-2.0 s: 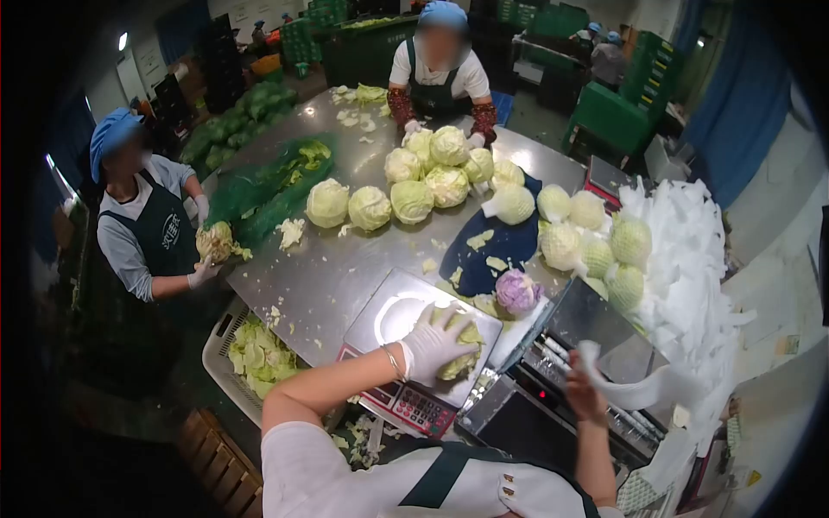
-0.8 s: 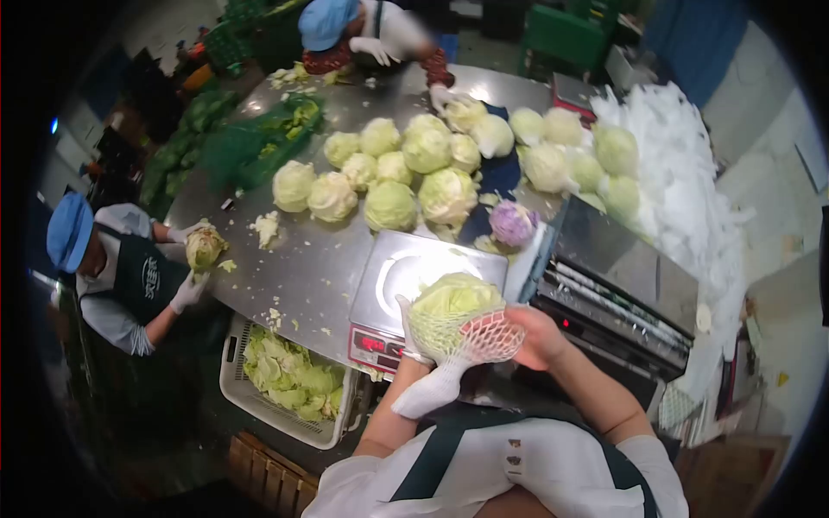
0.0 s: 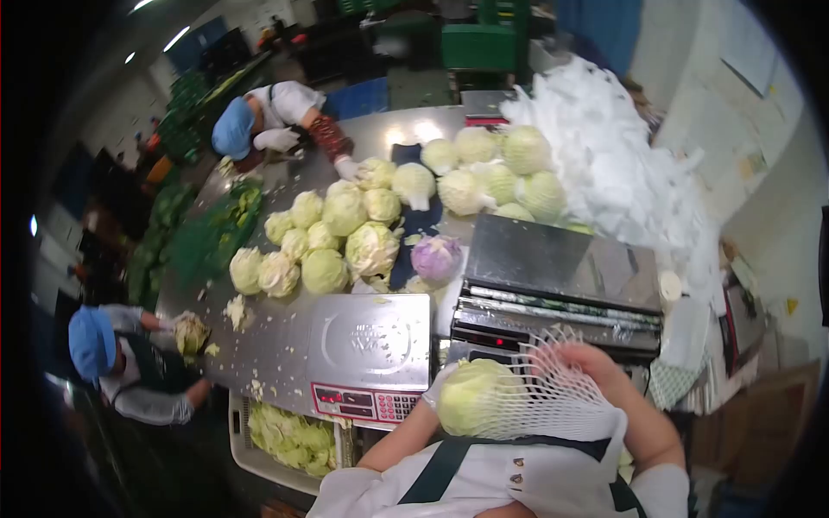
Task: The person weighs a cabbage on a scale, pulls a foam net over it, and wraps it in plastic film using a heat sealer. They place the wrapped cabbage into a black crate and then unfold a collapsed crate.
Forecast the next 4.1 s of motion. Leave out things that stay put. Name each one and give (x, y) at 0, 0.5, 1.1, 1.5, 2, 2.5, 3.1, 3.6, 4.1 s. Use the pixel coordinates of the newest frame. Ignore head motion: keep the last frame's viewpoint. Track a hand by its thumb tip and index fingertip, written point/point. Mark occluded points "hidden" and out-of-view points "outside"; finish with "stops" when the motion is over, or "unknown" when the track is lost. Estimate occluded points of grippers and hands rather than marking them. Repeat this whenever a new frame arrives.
green cabbage: (481, 398) (364, 343) (328, 352) (360, 351) (375, 378) (561, 268) (575, 260) (575, 260) (564, 268)
white foam net sleeve: (551, 399) (496, 384) (457, 384) (408, 342) (416, 388) (546, 270) (567, 264) (567, 264) (552, 269)
clear plastic film sheet: hidden hidden hidden hidden hidden hidden (580, 317) (650, 237) (605, 269)
left hand: (461, 362)/(491, 365) (348, 321)/(341, 318) (350, 382)/(365, 361) (319, 352)/(331, 344) (398, 373)/(402, 355) (552, 286)/(571, 281) (512, 314)/(534, 313) (582, 223)/(599, 213) (581, 281)/(580, 234)
right hand: (559, 345)/(534, 355) (445, 375)/(428, 370) (437, 383)/(431, 368) (397, 329)/(394, 318) (412, 357)/(385, 371) (602, 307)/(599, 299) (629, 331)/(616, 327) (693, 262)/(691, 253) (617, 299)/(632, 247)

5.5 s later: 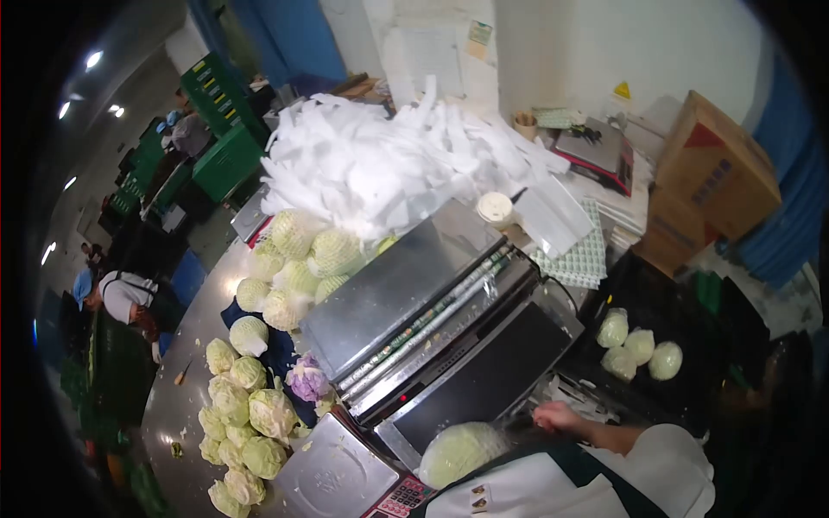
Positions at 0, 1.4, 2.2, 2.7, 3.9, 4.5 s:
green cabbage: (464, 455) (649, 301) hidden hidden hidden hidden
green cabbage: (263, 456) (263, 456) (263, 456) (262, 466) (311, 504) (307, 510)
white foam net sleeve: (464, 455) (648, 302) hidden hidden hidden hidden
white foam net sleeve: hidden hidden hidden (344, 213) (308, 82) (382, 501)
clear plastic film sheet: (477, 448) (649, 299) hidden hidden hidden hidden
left hand: (425, 456)/(437, 453) (489, 425)/(488, 416) (298, 512)/(284, 516) (256, 465)/(244, 469) (320, 512)/outside (366, 500)/(348, 491)
right hand: (535, 412)/(536, 421) (650, 303)/(645, 300) (343, 191)/(339, 178) (371, 218)/(355, 201) (366, 95)/(364, 86) (349, 465)/(350, 463)

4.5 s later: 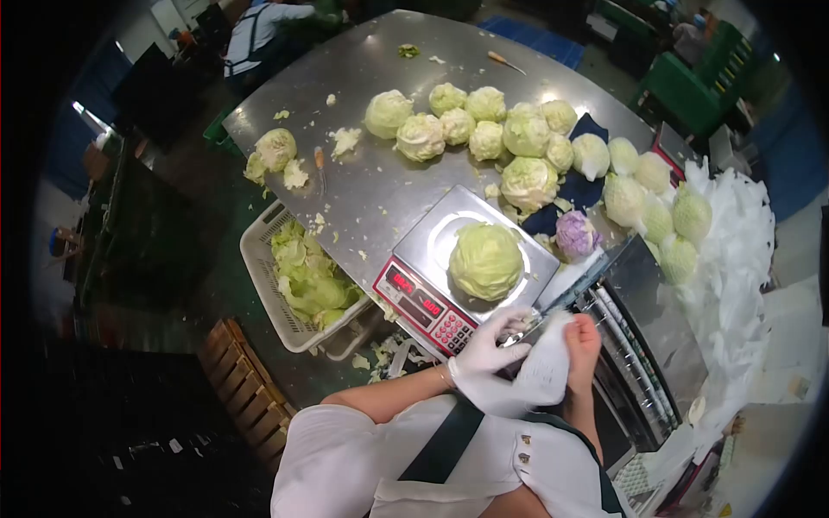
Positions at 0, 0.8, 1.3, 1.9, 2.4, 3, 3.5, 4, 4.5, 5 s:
green cabbage: (486, 260) (480, 255) (491, 289) (681, 314) (699, 340) (699, 340) (691, 347) (589, 406) (520, 400) (573, 444)
white foam net sleeve: (538, 369) (485, 271) (482, 330) (671, 324) (682, 336) (682, 336) (685, 346) (583, 405) (517, 399) (560, 442)
clear plastic film sheet: hidden hidden hidden hidden (658, 375) (720, 353) (684, 348) (592, 410) (525, 405) (589, 458)
left hand: (527, 344)/(532, 322) (429, 227)/(454, 239) (466, 250)/(501, 269) (652, 303)/(663, 306) (628, 330)/(636, 337) (694, 301)/(699, 301) (669, 355)/(698, 314) (548, 392)/(548, 401) (485, 399)/(486, 398) (590, 422)/(587, 434)
right hand: (565, 325)/(565, 325) (521, 266)/(518, 249) (531, 342)/(499, 331) (667, 364)/(658, 359) (674, 415)/(679, 400) (731, 395)/(732, 388) (674, 371)/(704, 340) (609, 459)/(597, 452) (568, 456)/(557, 463) (654, 479)/(649, 479)

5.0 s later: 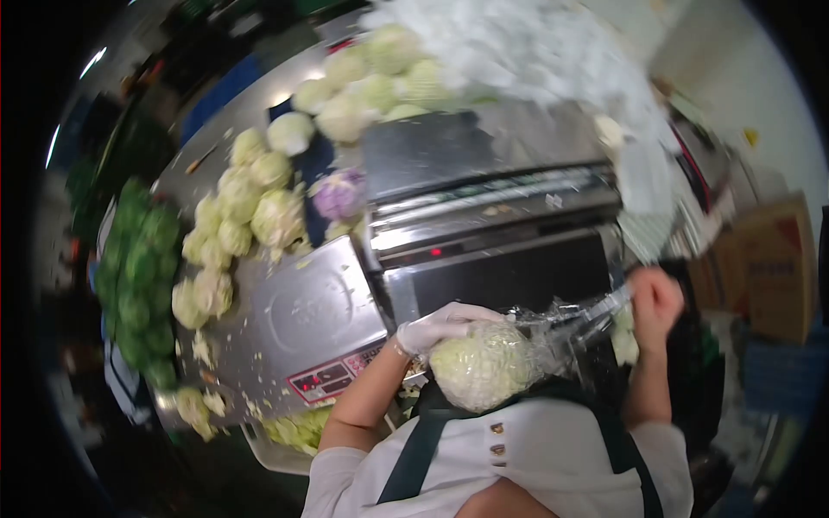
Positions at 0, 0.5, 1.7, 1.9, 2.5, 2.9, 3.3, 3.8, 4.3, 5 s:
green cabbage: (482, 366) (605, 364) (609, 353) (643, 353) hidden hidden hidden hidden hidden hidden
green cabbage: (240, 198) (240, 198) (240, 198) (240, 198) (240, 198) (235, 201) (236, 196) (279, 306) (257, 320) (255, 353)
white foam net sleeve: (482, 366) (550, 364) (568, 347) (626, 354) hidden hidden hidden hidden hidden hidden
white foam net sleeve: hidden hidden hidden hidden hidden hidden (487, 83) (452, 32) (418, 319) (250, 345)
clear plastic film sheet: (525, 347) (564, 359) (570, 348) (627, 354) hidden hidden hidden hidden hidden hidden
left hand: (472, 332)/(505, 322) (537, 357)/(555, 333) (657, 310)/(656, 307) (630, 295)/(635, 294) (421, 287)/(414, 271) (252, 211)/(210, 205) (242, 194)/(216, 193) (288, 333)/(283, 305) (354, 323)/(351, 306) (237, 373)/(251, 347)
right hand: (629, 270)/(624, 275) (625, 301)/(602, 288) (567, 329)/(558, 322) (633, 353)/(627, 338) (633, 167)/(633, 161) (501, 85)/(506, 82) (499, 100)/(508, 95) (511, 14)/outside (346, 263)/(345, 265) (244, 312)/(252, 313)

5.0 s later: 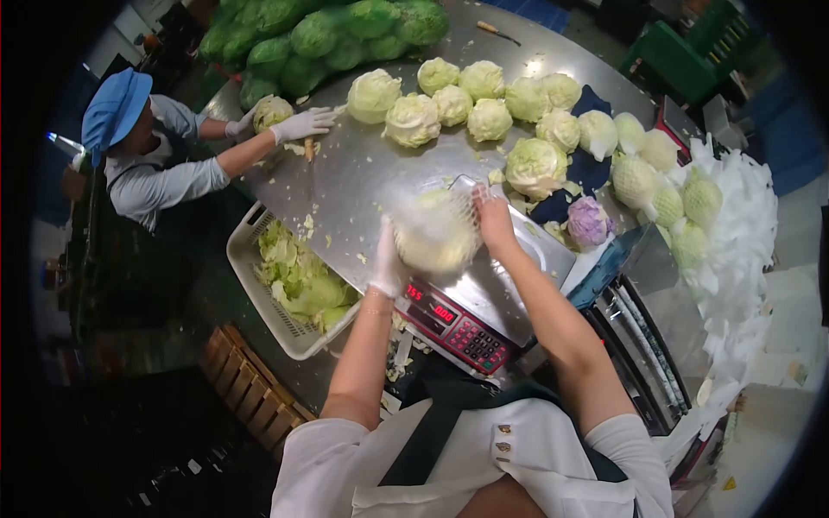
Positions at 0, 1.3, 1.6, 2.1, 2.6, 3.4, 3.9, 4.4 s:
green cabbage: (435, 233) (707, 350) (707, 350) (707, 350) (666, 390) (539, 394) (545, 422) (574, 453)
white foam net sleeve: (431, 218) (709, 353) (709, 353) (709, 353) (665, 390) (538, 394) (543, 420) (572, 449)
clear plastic film sheet: hidden (638, 348) (625, 352) (678, 334) (626, 379) (525, 391) (536, 428) (563, 434)
left hand: (386, 216)/(418, 214) (662, 346)/(668, 346) (645, 350)/(647, 350) (701, 304)/(717, 315) (662, 402)/(689, 360) (520, 371)/(521, 373) (592, 402)/(581, 416) (627, 488)/(624, 482)
right hand: (473, 198)/(467, 203) (686, 412)/(689, 399) (675, 406)/(674, 402) (723, 379)/(734, 362) (662, 427)/(683, 383) (599, 438)/(587, 442) (617, 481)/(609, 486) (580, 425)/(572, 421)

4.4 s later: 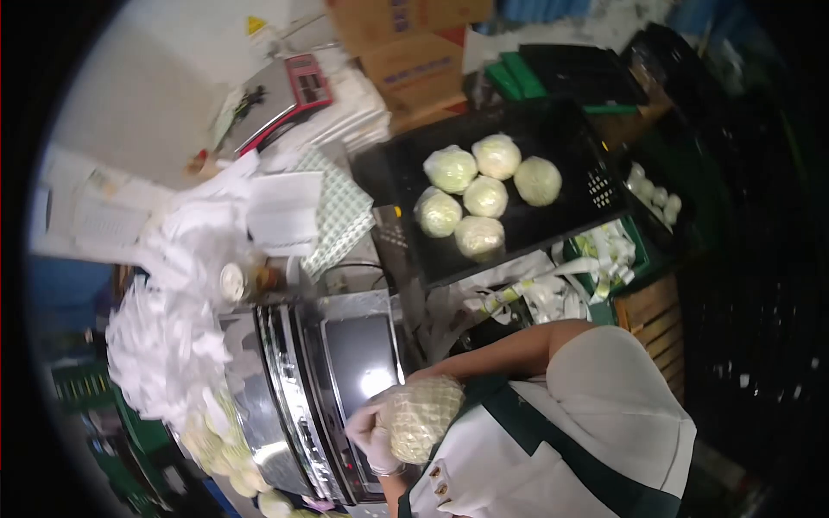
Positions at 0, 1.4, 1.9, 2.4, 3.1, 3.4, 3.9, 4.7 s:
green cabbage: (421, 417) (529, 213) (529, 213) (529, 213) hidden hidden hidden hidden
white foam net sleeve: (421, 417) (527, 213) (527, 213) hidden hidden hidden hidden hidden
white foam net sleeve: hidden hidden hidden hidden hidden hidden (185, 456) outside
clear plastic film sheet: (421, 417) (527, 213) (527, 213) hidden hidden hidden hidden hidden
left hand: (379, 420)/(378, 406) (469, 390)/(462, 383) (514, 386)/(500, 380) (464, 469)/(451, 460) outside outside outside outside
right hand: (399, 409)/(405, 411) (582, 222)/(585, 212) (561, 219)/(572, 189) (414, 272)/(402, 260) (263, 448)/(254, 445) (218, 430)/(214, 437) (151, 436)/(136, 431) outside

